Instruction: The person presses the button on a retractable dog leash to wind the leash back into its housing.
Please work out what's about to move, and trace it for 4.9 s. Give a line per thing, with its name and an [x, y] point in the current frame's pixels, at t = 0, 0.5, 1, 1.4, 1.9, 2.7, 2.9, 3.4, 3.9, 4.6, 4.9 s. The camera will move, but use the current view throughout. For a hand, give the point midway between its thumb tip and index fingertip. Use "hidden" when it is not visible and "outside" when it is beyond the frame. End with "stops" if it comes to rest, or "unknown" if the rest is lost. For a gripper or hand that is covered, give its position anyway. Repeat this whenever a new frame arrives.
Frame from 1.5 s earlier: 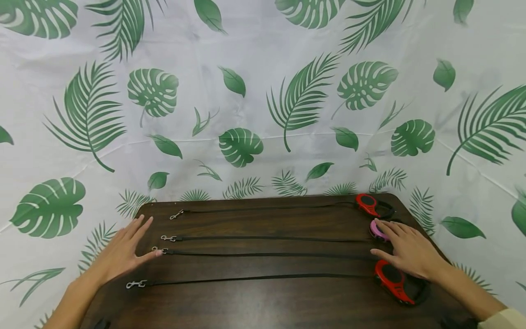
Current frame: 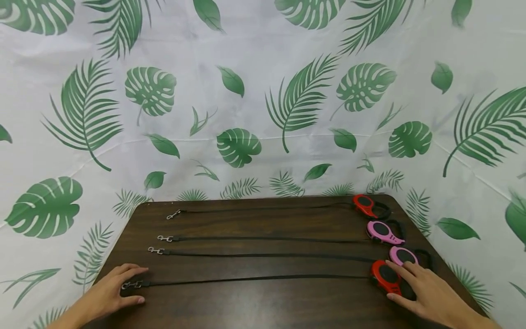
red retractable dog leash: [388, 277] [388, 277] [390, 280] [390, 280] [390, 281] [392, 266] [390, 261] [389, 247] [387, 237] [384, 233] [384, 232]
left hand: [150, 286] [149, 284] [149, 285] [149, 284] [149, 278] [146, 273] [142, 273] [142, 262] [144, 252] [141, 251] [139, 251]
right hand: [388, 280] [389, 286] [390, 286] [391, 286] [391, 285] [393, 263] [394, 255] [397, 235] [395, 224] [394, 219] [393, 218]

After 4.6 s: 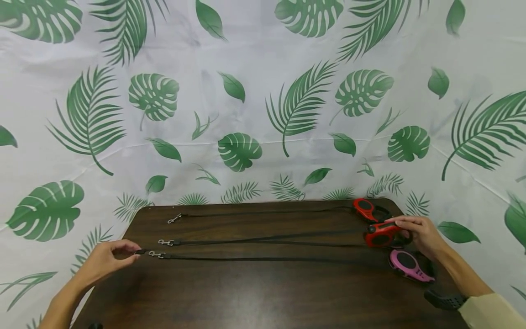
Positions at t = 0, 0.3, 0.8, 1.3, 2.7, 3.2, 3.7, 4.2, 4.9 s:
red retractable dog leash: [384, 236] [384, 235] [381, 235] [374, 236] [356, 235] [347, 234] [336, 235] [330, 234] [313, 234]
left hand: [143, 254] [141, 254] [144, 251] [148, 248] [165, 244] [172, 242] [182, 240] [190, 240] [201, 238]
right hand: [394, 222] [393, 221] [389, 221] [382, 224] [364, 224] [355, 223] [344, 224] [336, 224] [322, 224]

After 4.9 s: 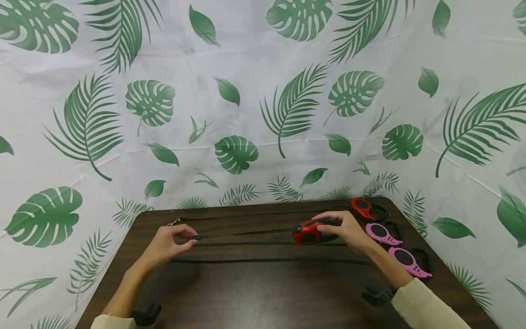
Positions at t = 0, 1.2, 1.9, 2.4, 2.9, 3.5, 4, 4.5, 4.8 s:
red retractable dog leash: [310, 233] [286, 233] [276, 236] [270, 236] [268, 238] [267, 240] [267, 241] stops
left hand: [199, 240] [214, 238] [227, 237] [235, 238] [243, 240] [248, 242] [252, 243] stops
right hand: [318, 224] [293, 224] [283, 226] [277, 228] [275, 229] [274, 231] stops

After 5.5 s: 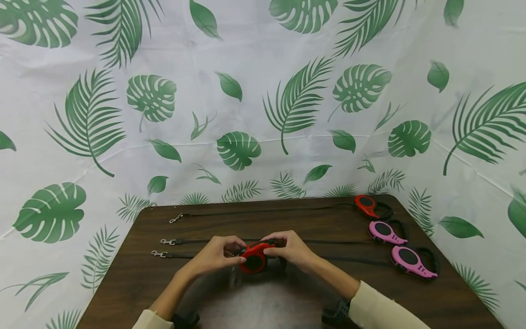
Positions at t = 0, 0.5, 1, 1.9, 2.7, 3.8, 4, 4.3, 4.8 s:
red retractable dog leash: [258, 259] [249, 273] [244, 281] stops
left hand: [248, 255] [240, 268] [235, 273] [232, 277] [229, 276] [207, 259] [203, 259] [196, 257] [189, 255]
right hand: [264, 246] [257, 260] [252, 265] [252, 267] [256, 266] [289, 253] [297, 252] [311, 249] [339, 245]

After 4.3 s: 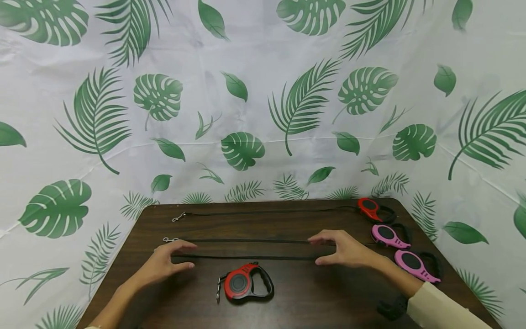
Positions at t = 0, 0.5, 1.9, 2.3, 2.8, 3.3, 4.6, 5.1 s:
left hand: [199, 256] [191, 254] [177, 253] [177, 254] [175, 255] [175, 254] [172, 253] [167, 247]
right hand: [314, 251] [342, 248] [411, 257] [416, 262] [420, 267] [419, 271] [420, 268] [421, 260]

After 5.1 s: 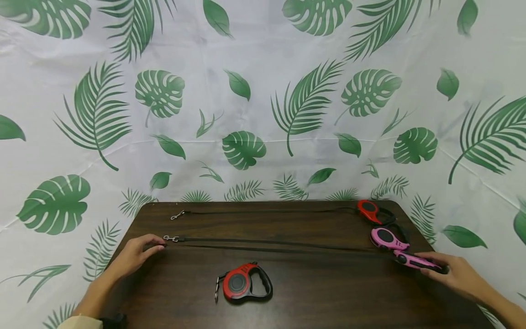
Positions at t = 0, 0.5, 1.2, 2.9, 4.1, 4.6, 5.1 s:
pink retractable dog leash: [416, 261] [415, 256] [412, 255] [410, 239] [397, 237] [381, 235] [371, 232]
left hand: [166, 246] [163, 241] [157, 239] [152, 235] [160, 233] [166, 233] [171, 230]
right hand: [420, 264] [418, 254] [420, 239] unknown

